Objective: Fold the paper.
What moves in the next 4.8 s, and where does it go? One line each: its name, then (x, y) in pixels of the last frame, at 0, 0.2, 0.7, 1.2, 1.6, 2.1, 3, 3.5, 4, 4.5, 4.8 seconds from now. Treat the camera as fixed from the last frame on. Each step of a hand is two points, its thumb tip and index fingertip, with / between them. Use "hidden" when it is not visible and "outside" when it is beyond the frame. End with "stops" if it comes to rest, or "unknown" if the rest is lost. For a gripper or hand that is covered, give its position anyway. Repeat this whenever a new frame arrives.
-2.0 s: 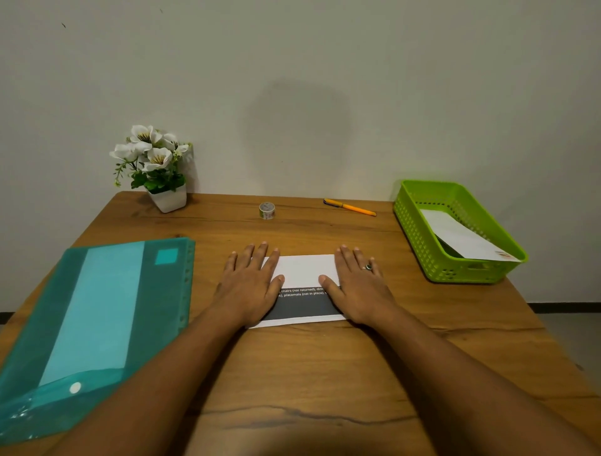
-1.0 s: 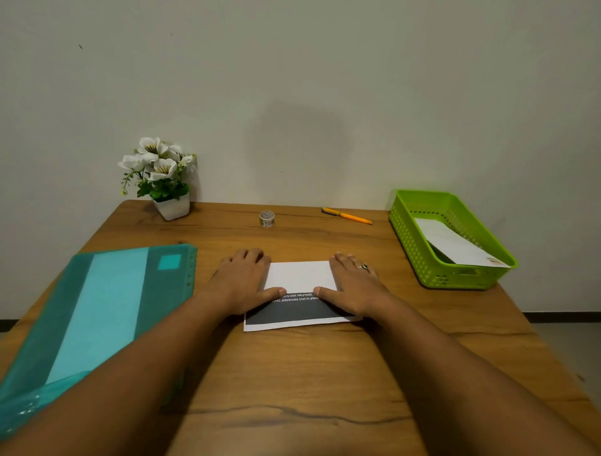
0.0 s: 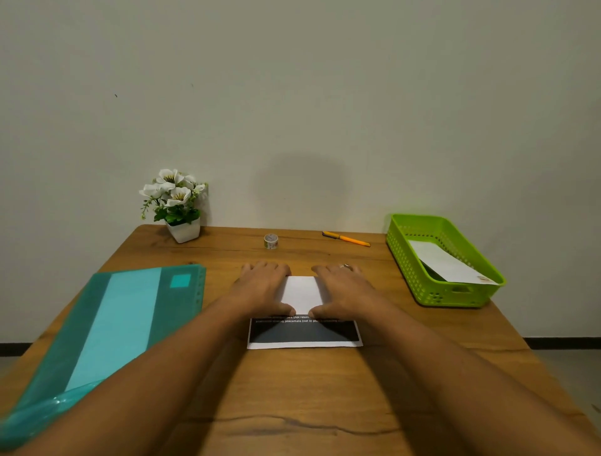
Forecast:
left hand: (296, 309)/(290, 272) (299, 306)/(295, 272) (277, 293)/(278, 269) (296, 314)/(286, 300) (294, 307)/(297, 285) (282, 303)/(268, 275) (303, 307)/(295, 280) (274, 303)/(266, 276) (279, 303)/(271, 280) (276, 304)/(270, 290) (269, 278)/(268, 276)
right hand: (308, 311)/(314, 268) (299, 308)/(303, 265) (340, 291)/(340, 284) (322, 314)/(332, 301) (305, 308)/(301, 290) (305, 306)/(321, 279) (310, 307)/(322, 280) (282, 315)/(286, 287) (319, 309)/(330, 281) (319, 313)/(332, 284) (315, 304)/(323, 282)

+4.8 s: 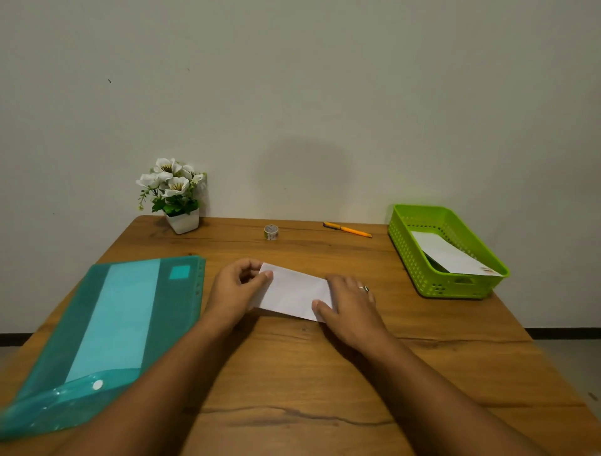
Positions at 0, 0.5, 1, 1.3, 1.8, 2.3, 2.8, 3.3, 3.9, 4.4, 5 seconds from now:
folded white printed paper: (300, 294) (296, 287) (285, 270) (293, 267) (297, 264) (310, 265) (296, 277) (293, 275) (296, 285) (305, 299) (306, 297)
left hand: (269, 270)/(268, 267) (290, 238)/(294, 238) (252, 222)/(255, 221) (233, 232)/(235, 228) (296, 245)/(296, 240) (289, 242)/(279, 213) (293, 235)/(297, 236) (275, 227)/(278, 231) (244, 248)/(249, 248) (289, 302)/(284, 278) (278, 301)/(264, 274)
right hand: (315, 296)/(324, 274) (298, 248)/(292, 258) (329, 272)/(325, 283) (342, 255)/(343, 258) (320, 232)/(312, 228) (320, 233)/(310, 243) (301, 244)/(293, 256) (311, 257)/(311, 275) (345, 271)/(342, 284) (333, 281)/(334, 270) (337, 299)/(344, 276)

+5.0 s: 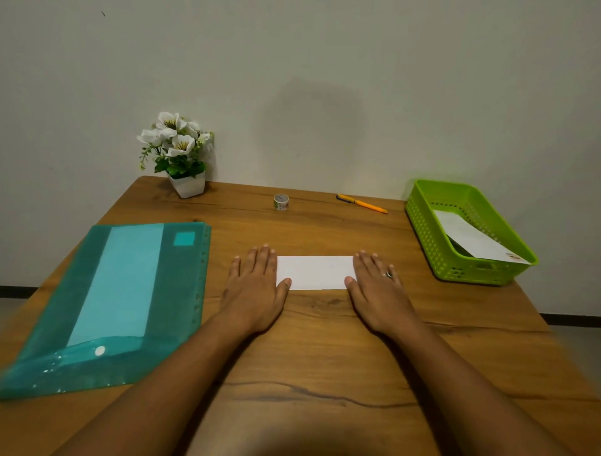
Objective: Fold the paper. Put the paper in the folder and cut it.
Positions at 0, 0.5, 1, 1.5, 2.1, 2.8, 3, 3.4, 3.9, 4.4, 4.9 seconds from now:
folded white printed paper: (317, 273) (309, 272) (296, 271) stops
white envelope: (120, 286) (120, 286) (120, 286) (120, 286) (117, 280) (116, 311) (118, 313) (80, 287) (130, 188) (146, 214) (204, 221)
teal plastic folder: (118, 300) (118, 300) (113, 302) (109, 314) (111, 309) (104, 307) (102, 307) (106, 342) (113, 298) (120, 285) (112, 286)
left hand: (288, 275)/(273, 246) (237, 265)/(236, 239) (85, 323)/(94, 340) (87, 366)/(102, 339) (93, 354)/(86, 333) (72, 355)/(85, 331) (78, 363)/(84, 333) (71, 363)/(91, 341) (82, 333)/(89, 339) (108, 323)/(100, 315) (161, 230)/(168, 205)
right hand: (349, 276)/(357, 252) (327, 271)/(334, 247) (126, 332)/(136, 334) (113, 380)/(114, 333) (135, 336)/(129, 330) (122, 358)/(116, 339) (117, 345)/(119, 343) (92, 286)/(88, 296) (151, 190)/(139, 189) (164, 220)/(154, 220) (217, 220)/(209, 213)

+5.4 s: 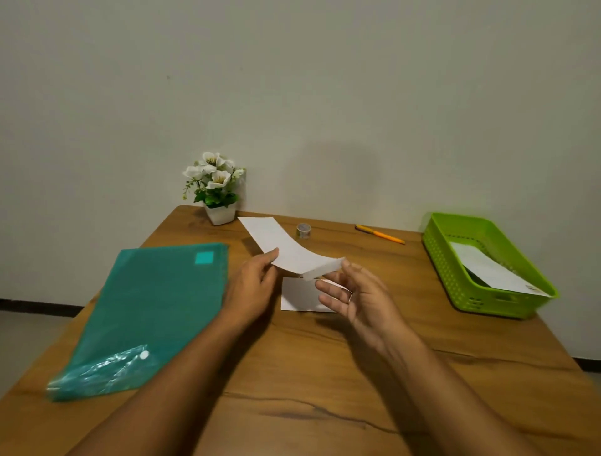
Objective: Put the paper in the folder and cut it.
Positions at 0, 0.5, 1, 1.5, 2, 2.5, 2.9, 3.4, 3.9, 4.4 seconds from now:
folded white printed paper: (319, 295) (319, 295) (333, 297) (362, 300) (366, 306) (369, 311) (369, 308) (369, 309) (361, 313) (363, 311)
white envelope: (285, 246) (286, 255) (287, 255) (270, 255) (271, 255) (272, 255) (273, 254) (275, 254) (274, 255) (270, 253)
left hand: (272, 264)/(273, 244) (313, 293)/(312, 267) (306, 285)/(308, 277) (304, 290)/(309, 278) (309, 294)/(313, 281) (309, 293)/(313, 281) (307, 293)/(312, 277) stops
right hand: (340, 263)/(334, 263) (319, 281)/(330, 271) (325, 301)/(330, 277) (363, 311)/(377, 292) (351, 319)/(364, 282) (348, 320)/(366, 288) (359, 301)/(371, 287) (380, 277)/(370, 274) (368, 279)/(359, 276) (371, 277)/(363, 273)

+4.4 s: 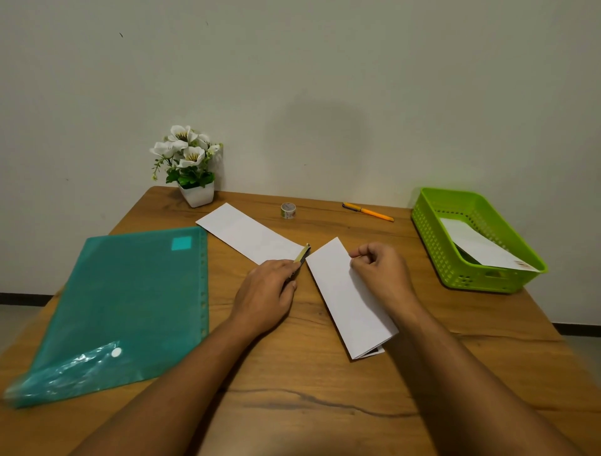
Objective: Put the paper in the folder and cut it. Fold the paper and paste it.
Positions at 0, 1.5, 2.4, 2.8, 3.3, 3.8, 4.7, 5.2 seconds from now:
folded white printed paper: (350, 296) (319, 283) (316, 282) hidden hidden hidden hidden hidden
white envelope: (251, 237) (266, 235) (273, 238) (277, 239) (278, 241) (283, 238) (334, 165) (333, 213)
left hand: (293, 278)/(297, 257) (290, 279)/(299, 260) (294, 283)/(304, 268) (294, 289)/(309, 271) (298, 291)/(313, 274) (295, 267)/(300, 249) (307, 126)/(312, 123) (309, 152)/(303, 147)
right hand: (359, 258)/(350, 254) (336, 290)/(340, 291) (335, 296)/(334, 273) (318, 274)/(324, 257) (320, 269)/(323, 267) (334, 250)/(327, 254) (364, 123)/(360, 113) (358, 151)/(372, 129)

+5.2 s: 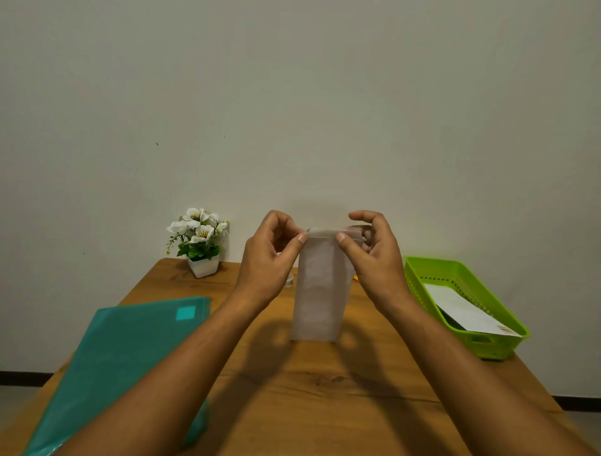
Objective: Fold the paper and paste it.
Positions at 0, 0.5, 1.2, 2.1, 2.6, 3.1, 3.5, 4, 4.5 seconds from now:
white envelope: (323, 286) (321, 294) (332, 305) (337, 362) stops
left hand: (302, 236)/(297, 233) (317, 245)/(320, 240) (289, 243)/(289, 245) (279, 354)/(280, 348) (270, 376)/(273, 367) stops
right hand: (341, 234)/(351, 217) (330, 245)/(330, 241) (333, 266)/(333, 256) (306, 345)/(289, 336) (294, 343)/(285, 338) (286, 352)/(274, 340) (284, 358)/(274, 350) (286, 341)/(277, 333) (283, 350)/(275, 347)

